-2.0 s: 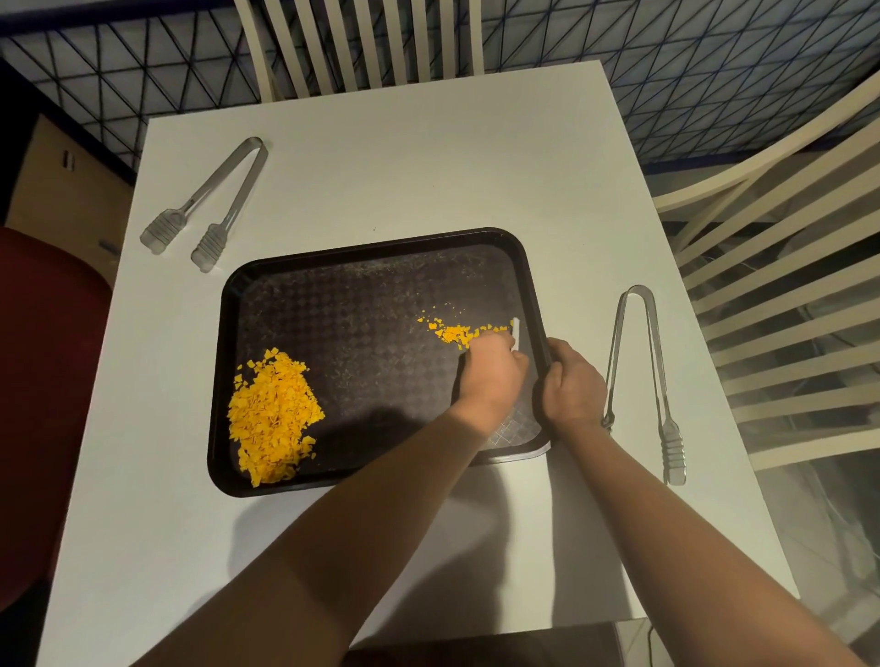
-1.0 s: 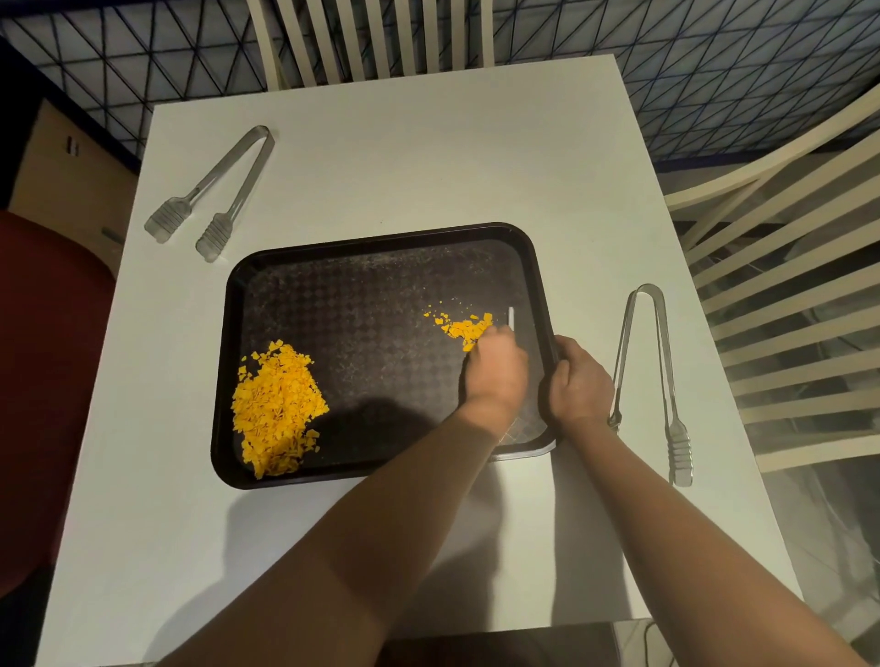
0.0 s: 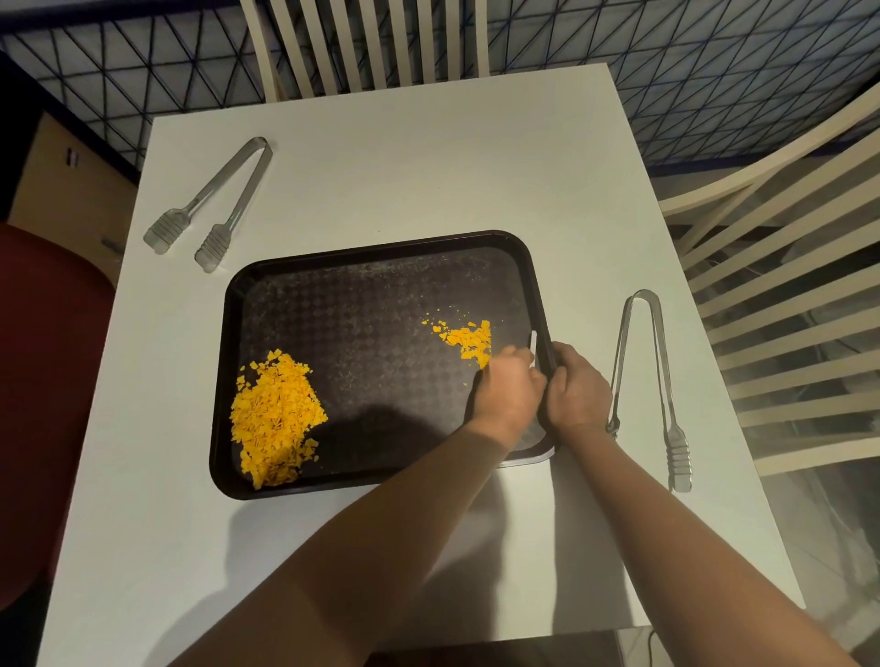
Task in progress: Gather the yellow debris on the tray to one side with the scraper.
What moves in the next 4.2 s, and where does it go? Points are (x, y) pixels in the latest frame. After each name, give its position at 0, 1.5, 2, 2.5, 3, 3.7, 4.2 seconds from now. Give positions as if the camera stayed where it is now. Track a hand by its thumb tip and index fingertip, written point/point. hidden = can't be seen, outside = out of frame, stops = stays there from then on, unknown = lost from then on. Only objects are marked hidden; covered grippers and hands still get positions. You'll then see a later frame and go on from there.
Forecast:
small white scraper: (533, 348) (527, 321) (523, 315) (526, 317) (521, 313) (522, 341) (523, 339)
left hand: (524, 370)/(521, 373) (518, 342)/(517, 339) (516, 339)/(513, 334) (523, 336)/(518, 337) (513, 335)/(514, 337) (509, 351)/(513, 356) (523, 333)/(510, 340)

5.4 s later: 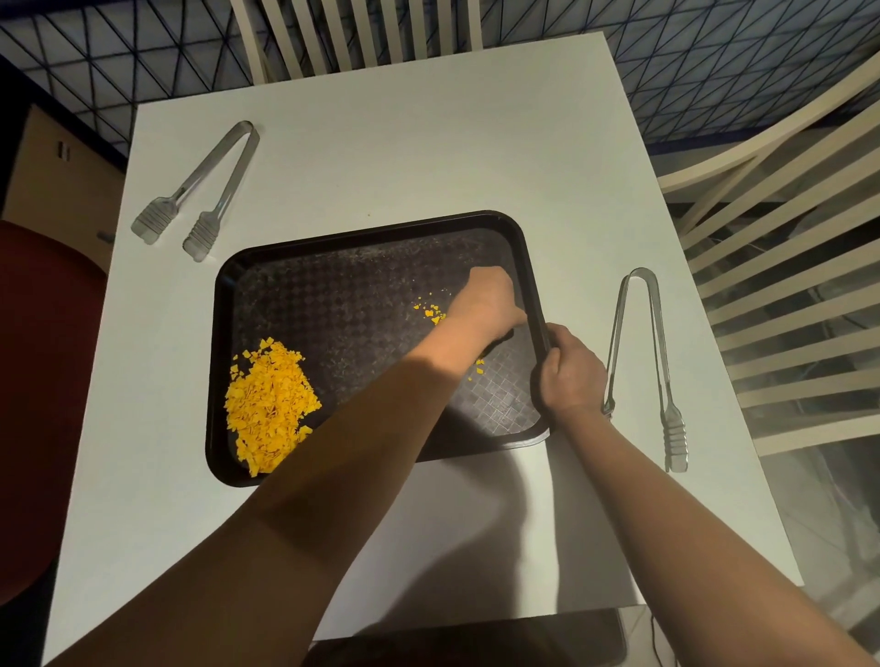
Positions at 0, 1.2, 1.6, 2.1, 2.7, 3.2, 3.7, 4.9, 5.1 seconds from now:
small white scraper: hidden (513, 302) (491, 274) (496, 291) (512, 301) (453, 335) (519, 328) (436, 290) (408, 299)
left hand: (514, 313)/(504, 323) (500, 316)/(498, 319) (488, 290)/(488, 295) (495, 319)/(497, 312) (499, 337)/(498, 336) (447, 379)/(439, 375) (500, 352)/(505, 342) (432, 319)/(431, 307) (417, 325)/(415, 314)

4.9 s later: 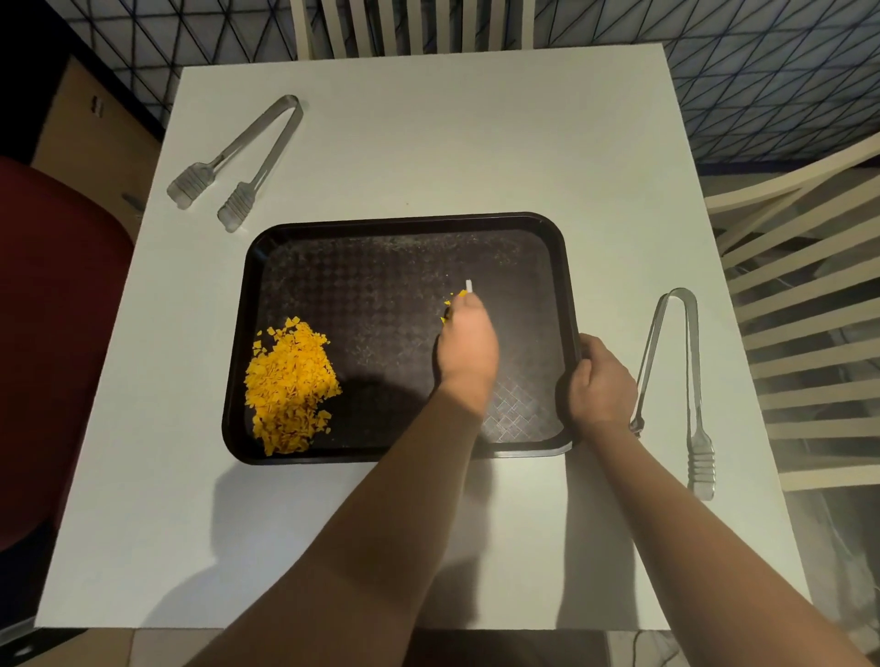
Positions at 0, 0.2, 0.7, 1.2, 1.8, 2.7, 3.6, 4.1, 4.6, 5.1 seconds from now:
small white scraper: (469, 287) (440, 293) (484, 324) (500, 327) (426, 284) (375, 295) (343, 354) (397, 301) (330, 314) (384, 327)
left hand: (461, 316)/(461, 304) (446, 320)/(444, 309) (471, 354)/(472, 343) (488, 353)/(488, 344) (422, 315)/(420, 304) (378, 322)/(380, 311) (347, 383)/(344, 370) (402, 325)/(400, 311) (355, 336)/(348, 324) (390, 352)/(386, 339)

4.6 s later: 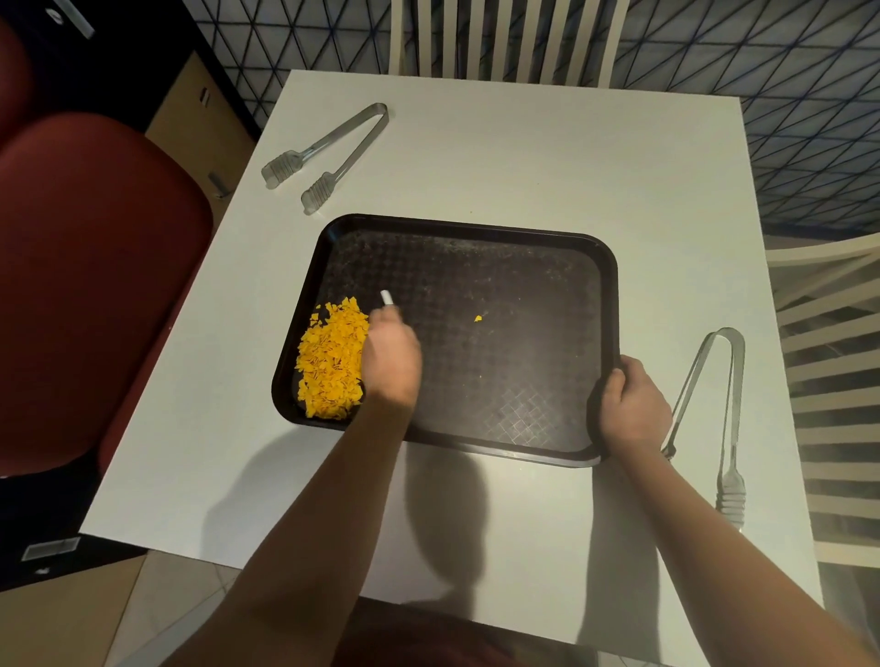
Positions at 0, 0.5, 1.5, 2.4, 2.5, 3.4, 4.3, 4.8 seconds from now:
dark brown plastic tray: (455, 334) (454, 334) (456, 333) (457, 335) (458, 336) (460, 337) (471, 341) (470, 365)
small white scraper: (386, 298) (432, 320) (379, 336) (416, 335) (411, 339) (357, 315) (362, 335) (395, 314)
yellow debris flakes: (333, 359) (336, 358) (333, 358) (336, 359) (335, 359) (324, 356) (330, 334) (322, 359)
left hand: (406, 322)/(401, 311) (435, 343)/(432, 332) (387, 361)/(384, 350) (417, 359)/(413, 347) (413, 363)/(410, 352) (368, 337)/(370, 332) (350, 349)/(351, 336) (383, 331)/(387, 321)
right hand: (624, 371)/(618, 360) (624, 372)/(617, 360) (624, 371)/(617, 358) (624, 371)/(618, 360) (623, 371)/(618, 360) (624, 370)/(618, 360) (619, 373)/(623, 375) (618, 427)/(625, 424)

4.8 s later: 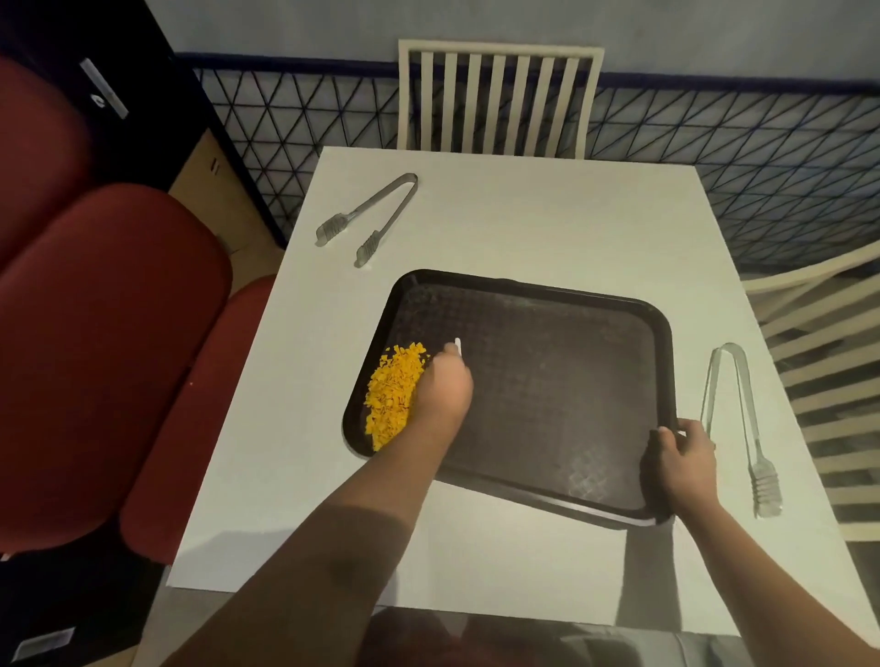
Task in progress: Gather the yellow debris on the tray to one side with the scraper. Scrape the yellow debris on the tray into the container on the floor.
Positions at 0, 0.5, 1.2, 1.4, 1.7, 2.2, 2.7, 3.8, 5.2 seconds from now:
dark brown plastic tray: (520, 391) (512, 398) (512, 428) (542, 440) (686, 531) outside outside outside outside
small white scraper: (458, 348) (429, 343) (474, 376) (509, 398) (586, 483) outside outside outside outside
yellow debris flakes: (393, 393) (378, 389) (382, 395) (405, 392) (517, 403) (737, 637) outside outside outside
left hand: (450, 364)/(449, 355) (424, 356)/(421, 341) (455, 390)/(471, 372) (502, 411)/(506, 395) (567, 506)/(575, 469) outside outside outside outside
right hand: (664, 430)/(666, 428) (664, 451)/(672, 446) (656, 539)/(642, 540) (705, 586)/(690, 579) outside outside outside outside outside

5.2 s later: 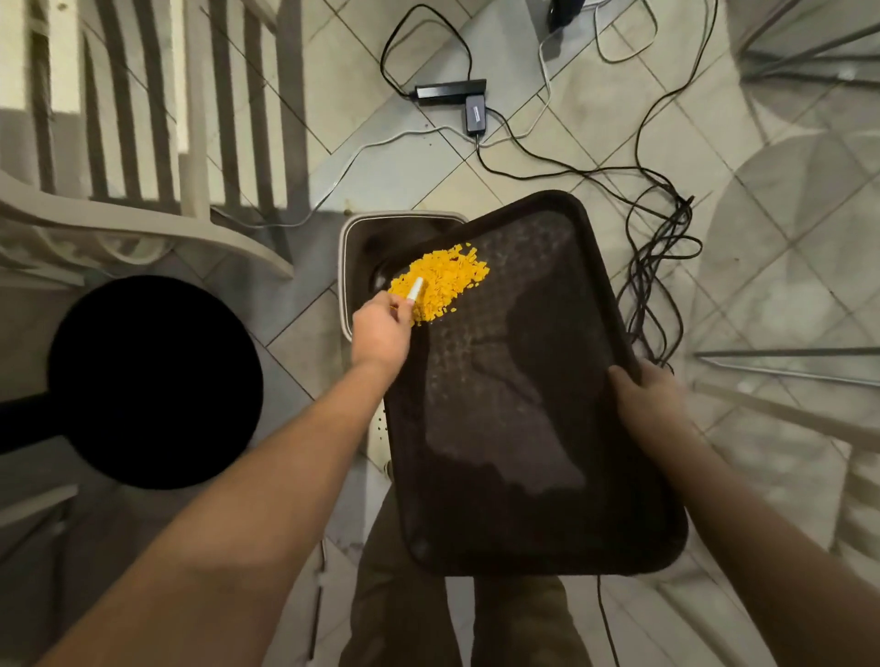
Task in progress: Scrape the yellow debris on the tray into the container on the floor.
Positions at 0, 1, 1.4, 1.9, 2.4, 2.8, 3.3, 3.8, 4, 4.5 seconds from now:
small white scraper: (414, 292) (390, 291) (427, 276) (429, 261) (409, 284) (389, 290) (392, 312) (412, 326) (392, 306) (396, 329)
left hand: (404, 298)/(403, 308) (379, 299)/(381, 299) (411, 289)/(411, 289) (420, 274)/(422, 273) (400, 303)/(400, 303) (382, 301)/(384, 301) (381, 322)/(384, 323) (396, 334)/(398, 331) (382, 311)/(383, 312) (389, 339)/(385, 344)

